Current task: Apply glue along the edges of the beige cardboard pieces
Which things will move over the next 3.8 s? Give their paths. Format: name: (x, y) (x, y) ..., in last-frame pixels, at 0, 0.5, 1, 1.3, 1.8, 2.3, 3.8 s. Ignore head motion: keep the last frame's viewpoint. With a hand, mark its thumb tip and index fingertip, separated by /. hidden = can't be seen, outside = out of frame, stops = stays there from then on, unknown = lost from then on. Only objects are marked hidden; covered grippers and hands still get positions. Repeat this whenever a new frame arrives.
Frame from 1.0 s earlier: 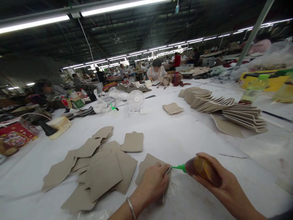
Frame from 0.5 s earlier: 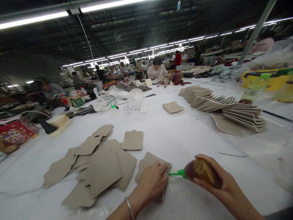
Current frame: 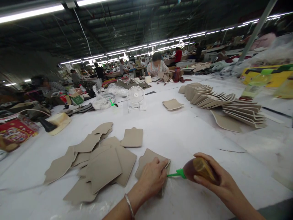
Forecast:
amber glue bottle with green nozzle: (198, 170) (197, 183) (201, 178) (202, 179) (203, 177) (203, 174) (200, 181)
right hand: (195, 173)/(196, 158) (196, 184)/(195, 166) (198, 185)/(198, 167) (200, 185)/(199, 167) (201, 181)/(201, 164) (203, 178)/(204, 162) (199, 189)/(198, 169)

